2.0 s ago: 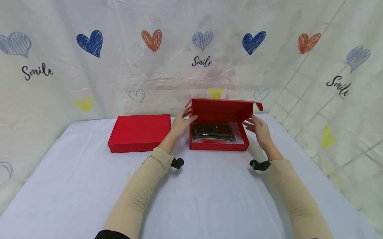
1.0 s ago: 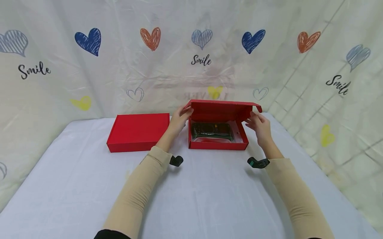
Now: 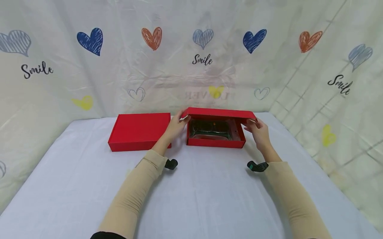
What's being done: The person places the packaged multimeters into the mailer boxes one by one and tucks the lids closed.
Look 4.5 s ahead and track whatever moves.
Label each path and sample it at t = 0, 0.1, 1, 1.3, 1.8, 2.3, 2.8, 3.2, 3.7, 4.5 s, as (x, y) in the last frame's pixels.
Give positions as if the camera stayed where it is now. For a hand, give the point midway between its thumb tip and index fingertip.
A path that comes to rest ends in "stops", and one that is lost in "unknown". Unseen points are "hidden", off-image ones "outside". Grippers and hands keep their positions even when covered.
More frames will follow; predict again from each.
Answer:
left hand: (194, 112) (195, 113) (195, 120) (194, 122) (193, 124) (198, 124) (197, 128) (199, 128) stops
right hand: (252, 117) (252, 118) (253, 125) (252, 128) (250, 126) (248, 123) (247, 127) (248, 128) (245, 125) (243, 125)

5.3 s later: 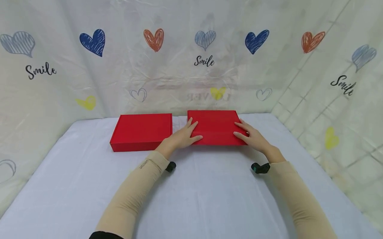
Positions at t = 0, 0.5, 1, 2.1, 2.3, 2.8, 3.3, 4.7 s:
right hand: (240, 128) (237, 129) (236, 130) (236, 131) (236, 131) (236, 131) (243, 132) (250, 141)

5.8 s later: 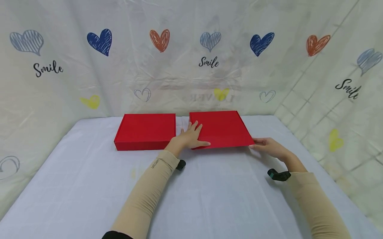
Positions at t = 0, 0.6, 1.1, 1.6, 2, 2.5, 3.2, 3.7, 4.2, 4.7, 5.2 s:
right hand: (256, 143) (253, 137) (243, 130) (238, 132) stops

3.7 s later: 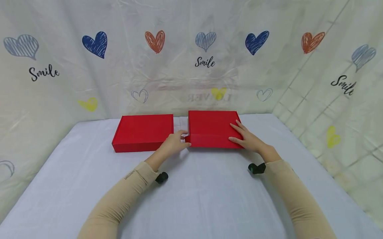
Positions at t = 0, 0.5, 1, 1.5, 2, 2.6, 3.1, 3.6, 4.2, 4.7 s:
left hand: (194, 139) (196, 141) (195, 142) (196, 142) (196, 143) (196, 142) (201, 134) (207, 132) (208, 133) (207, 135)

